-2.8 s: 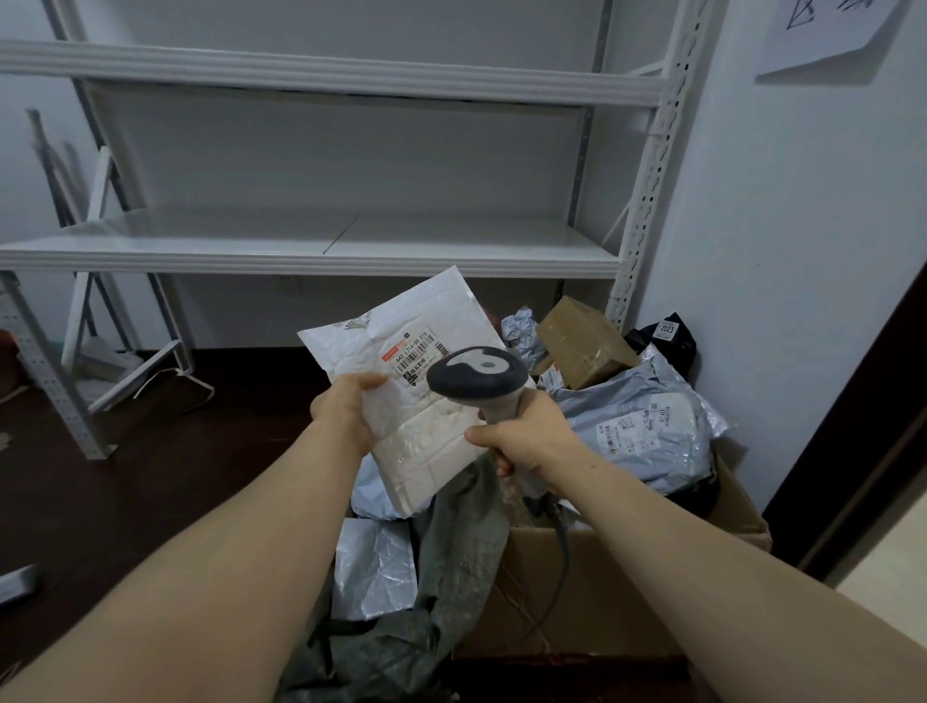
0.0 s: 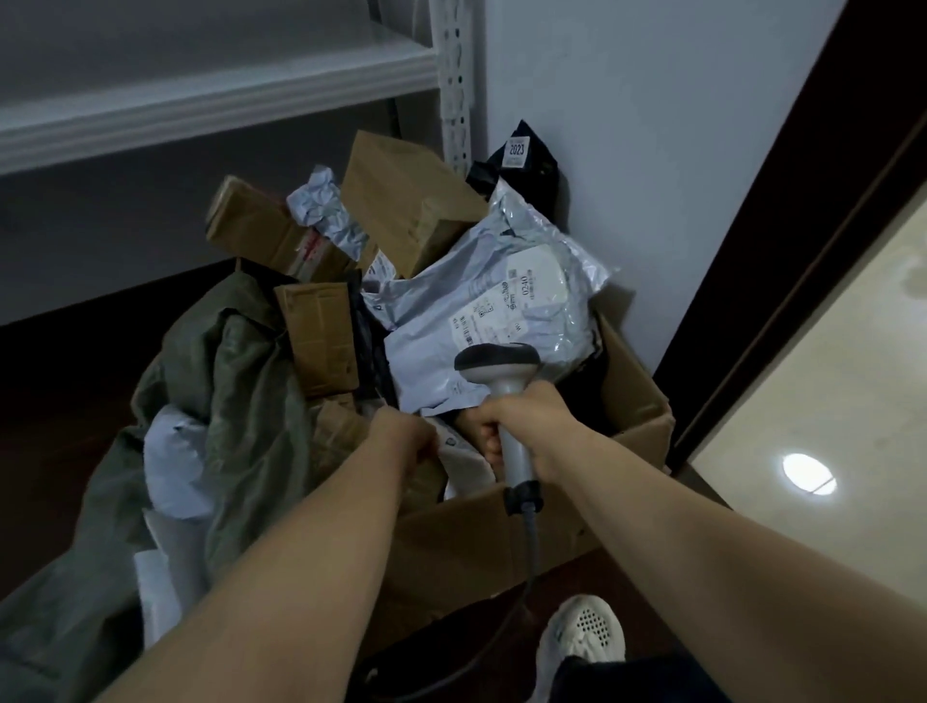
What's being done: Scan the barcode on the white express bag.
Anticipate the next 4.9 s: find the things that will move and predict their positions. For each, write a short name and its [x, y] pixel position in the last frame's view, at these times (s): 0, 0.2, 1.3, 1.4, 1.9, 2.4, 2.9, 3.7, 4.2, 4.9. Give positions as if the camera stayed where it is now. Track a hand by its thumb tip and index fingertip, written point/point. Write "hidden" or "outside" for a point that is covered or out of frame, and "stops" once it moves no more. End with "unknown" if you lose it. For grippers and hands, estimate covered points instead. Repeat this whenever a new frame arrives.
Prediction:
handheld barcode scanner: [504, 388] [495, 389] [195, 394] [257, 364] [248, 371] [206, 459] [168, 471] [199, 477] [293, 456] [579, 333]
small white express bag: [463, 461] [450, 443] [211, 544] [214, 528] [227, 471] [166, 419] [162, 417] [133, 510] [204, 620] [171, 607]
left hand: [431, 438]/[421, 428] [408, 411]/[410, 406] [96, 525]/[94, 477] [86, 520]/[101, 462] [70, 470]/[111, 420] [21, 440]/[55, 405] [18, 439]/[50, 400] [52, 530]/[65, 520] [168, 546]/[176, 558] [498, 370]/[488, 380]
right hand: [474, 423]/[485, 423] [465, 424]/[473, 427] [197, 505]/[218, 447] [254, 471]/[259, 446] [222, 457]/[248, 417] [200, 551]/[213, 529] [171, 564]/[178, 549] [188, 525]/[195, 539] [273, 498]/[282, 506] [539, 344]/[545, 357]

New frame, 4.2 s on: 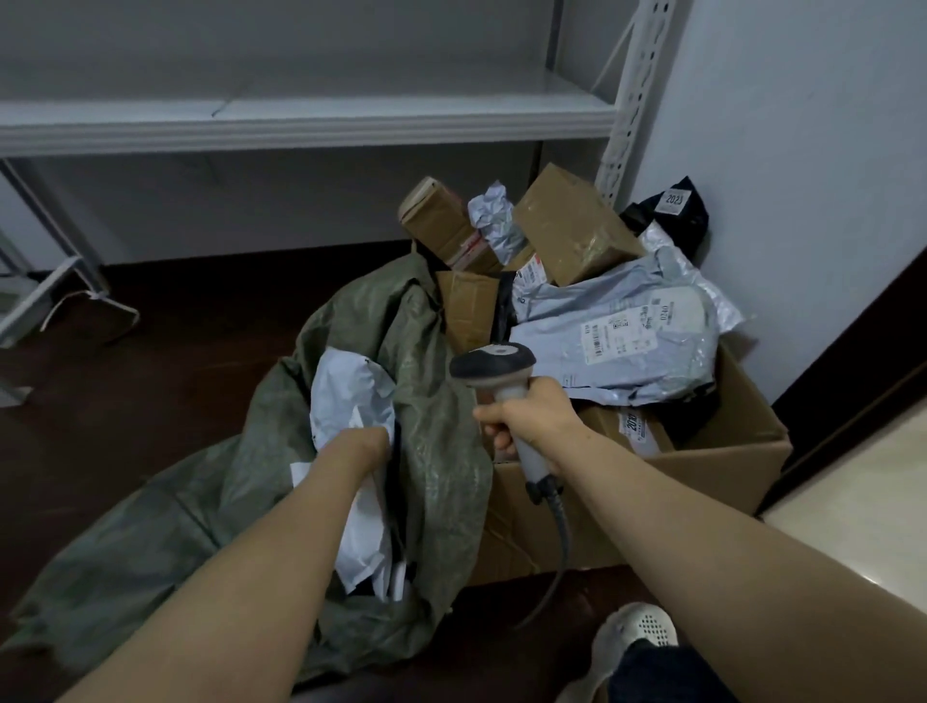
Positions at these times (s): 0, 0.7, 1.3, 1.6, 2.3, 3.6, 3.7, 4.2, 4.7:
handheld barcode scanner: [501, 388] [726, 353] [741, 325] [778, 288] [574, 314] [530, 313] [530, 310] [525, 308] [476, 373]
small white express bag: [365, 507] [345, 490] [345, 490] [345, 490] [345, 490] [345, 490] [345, 490] [345, 490] hidden
large grey-white express bag: [616, 333] [646, 321] [656, 298] [653, 296] [449, 331] [349, 251] [349, 249] [312, 246] [297, 420]
left hand: [373, 438]/[365, 452] [639, 372]/[620, 381] [641, 341]/[644, 344] [561, 314]/[566, 312] [463, 374]/[445, 369] [376, 306]/[335, 301] [376, 306]/[338, 301] [336, 291]/[273, 285] [303, 413]/[189, 386]
right hand: [477, 415]/[488, 421] [688, 356]/[692, 367] [704, 332]/[706, 341] [719, 296]/[733, 303] [516, 342]/[544, 324] [477, 363]/[501, 359] [477, 362]/[501, 358] [481, 359]/[497, 361] [439, 401]/[453, 418]

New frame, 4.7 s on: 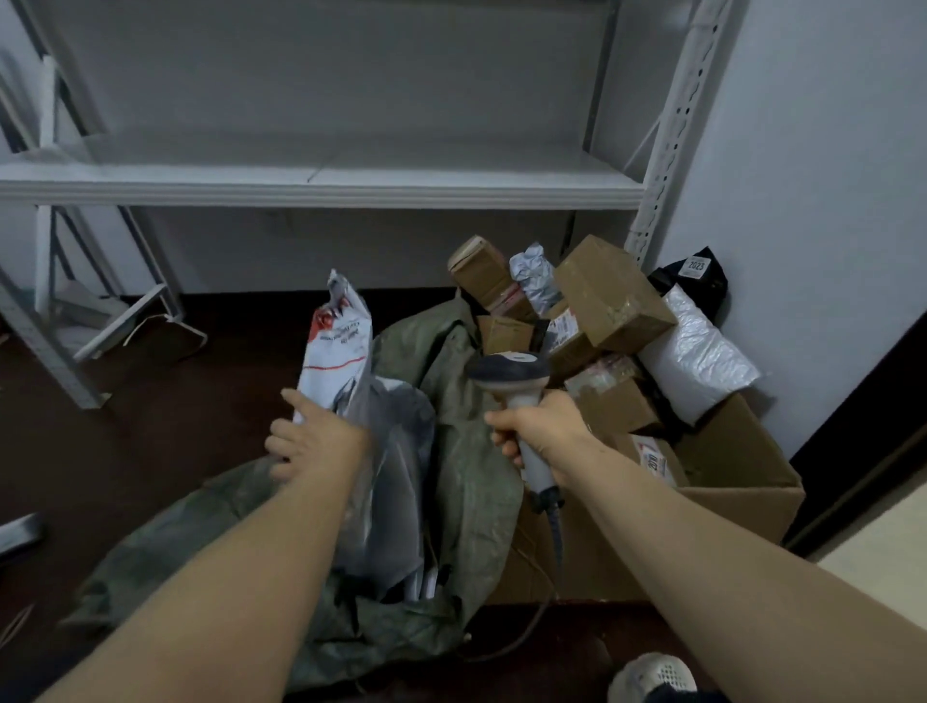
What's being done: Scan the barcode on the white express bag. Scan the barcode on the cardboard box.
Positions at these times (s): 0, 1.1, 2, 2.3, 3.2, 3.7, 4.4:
handheld barcode scanner: [517, 396] [540, 415] [692, 425] [695, 425] [713, 307] [621, 356] [601, 350]
large grey-white express bag: [362, 428] [391, 476] [379, 429] stops
small cardboard box with 2010 sticker: [647, 461] [647, 461] [649, 461] [654, 463] [616, 344] [518, 408] [522, 312]
left hand: [366, 423]/[280, 392] [385, 414]/[363, 410] [627, 435]/[617, 447] [631, 425]/[636, 456] [579, 308]/[591, 353] [480, 317]/[509, 405] [489, 220]/[529, 276]
right hand: [484, 417]/[496, 431] [511, 431]/[517, 443] [660, 421]/[666, 432] [664, 421]/[660, 430] [657, 334]/[656, 312] [569, 391]/[572, 373] [566, 385]/[577, 367]

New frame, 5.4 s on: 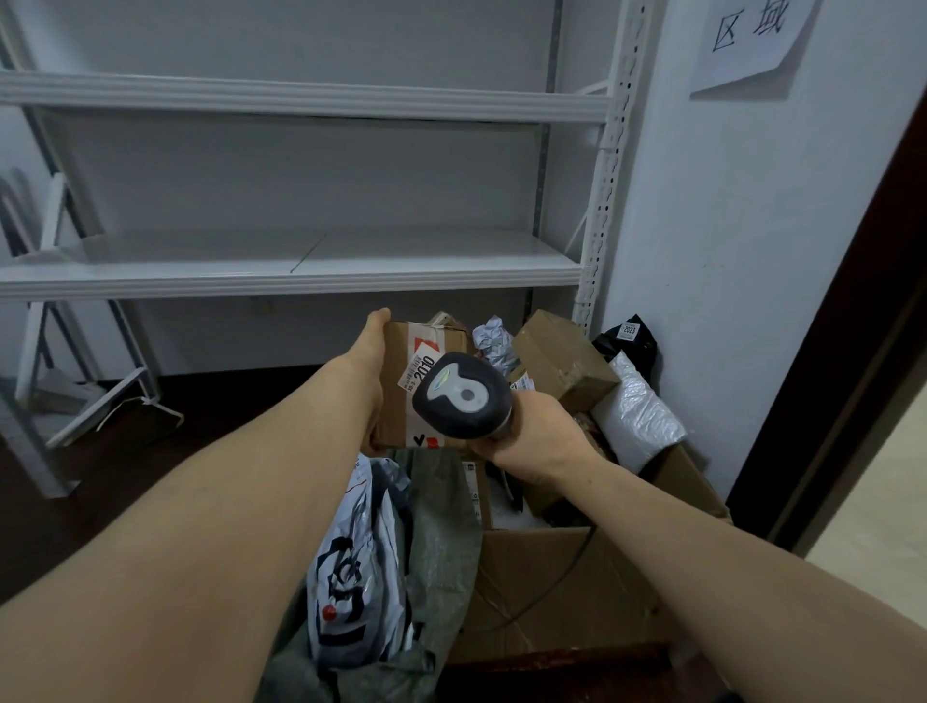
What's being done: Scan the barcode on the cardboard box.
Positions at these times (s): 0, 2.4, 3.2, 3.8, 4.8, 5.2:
handheld barcode scanner: [472, 406] [338, 472] [380, 319] [456, 447] [639, 411] [631, 419]
small cardboard box with 2010 sticker: [420, 386] [337, 513] [337, 513] [337, 513] hidden hidden
green woven sack: [420, 587] [280, 597] [312, 505] [322, 594] [309, 447] [309, 447]
left hand: [400, 315]/[419, 361] [271, 604]/[285, 602] [208, 296]/[218, 310] [244, 474]/[177, 493] [586, 362]/[557, 373] [599, 365]/[581, 389]
right hand: [469, 440]/[475, 429] [349, 485]/[353, 476] [370, 348]/[385, 325] [439, 471]/[455, 462] [611, 409]/[611, 412] [606, 420]/[609, 423]

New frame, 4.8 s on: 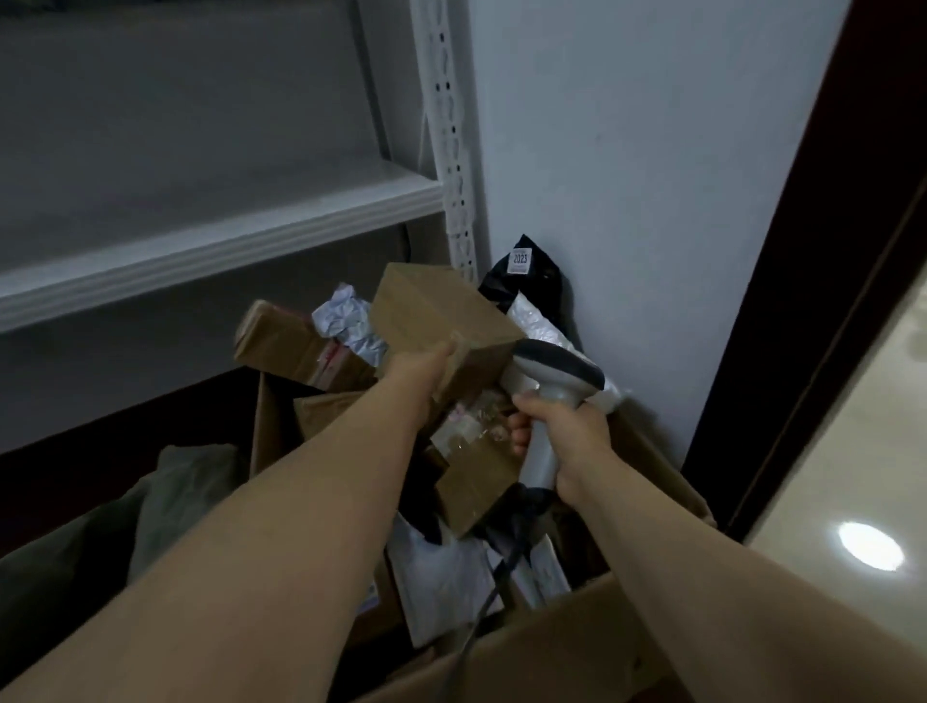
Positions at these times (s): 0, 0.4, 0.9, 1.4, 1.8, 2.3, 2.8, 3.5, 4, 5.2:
handheld barcode scanner: [552, 396] [546, 400] [542, 371] [358, 424] [389, 461] [399, 490] [311, 589] [210, 598] [137, 614] [102, 651]
large cardboard box marked 4432: [442, 329] [442, 324] [407, 364] [293, 425] [276, 439] [277, 486] [273, 630] [202, 454] [193, 461] [153, 469]
left hand: [460, 334]/[428, 357] [486, 328]/[475, 361] [321, 361]/[375, 400] [82, 546]/[158, 490] [25, 693]/outside outside/[136, 537] [63, 604]/[134, 664] outside/[33, 554] outside/[28, 565] outside
right hand: [511, 404]/[513, 407] [511, 411]/[516, 414] [479, 364]/[502, 373] [251, 535]/[324, 440] [186, 533]/[352, 429] [296, 561]/[340, 486] outside/[284, 574] [127, 672]/[155, 694] outside outside

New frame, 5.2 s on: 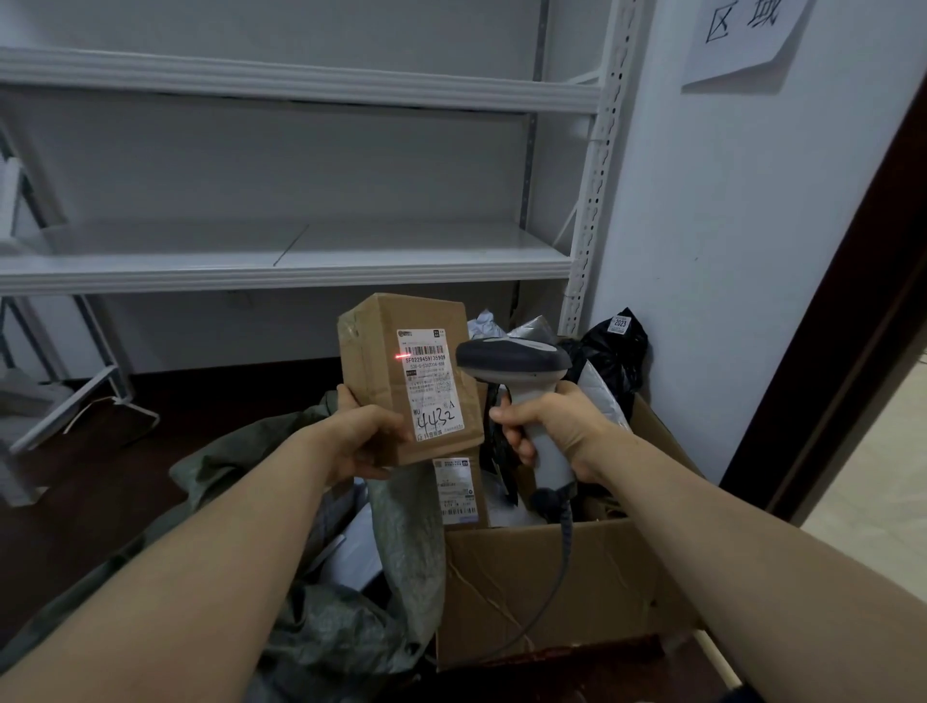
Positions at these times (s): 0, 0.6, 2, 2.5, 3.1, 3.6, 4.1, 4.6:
handheld barcode scanner: [523, 386] [503, 382] [534, 459] [510, 455] [546, 425] [580, 358] [516, 366] [500, 398]
large cardboard box marked 4432: [410, 377] [351, 370] hidden hidden hidden hidden hidden hidden
small worn cardboard box with white and blue label: [458, 491] [458, 491] [468, 494] [463, 511] [493, 466] [502, 395] [425, 387] [378, 382]
left hand: [408, 441]/[374, 389] [370, 414]/[299, 383] [470, 476]/[445, 445] [465, 493]/[455, 484] [487, 425]/[479, 429] [517, 417]/[476, 350] [421, 359]/[399, 359] [369, 348]/[341, 353]
right hand: [488, 418]/[500, 417] [469, 409]/[483, 414] [511, 459]/[506, 463] [492, 457]/[485, 458] [525, 439]/[521, 431] [550, 381]/[545, 365] [490, 406]/[489, 395] [479, 437]/[490, 428]

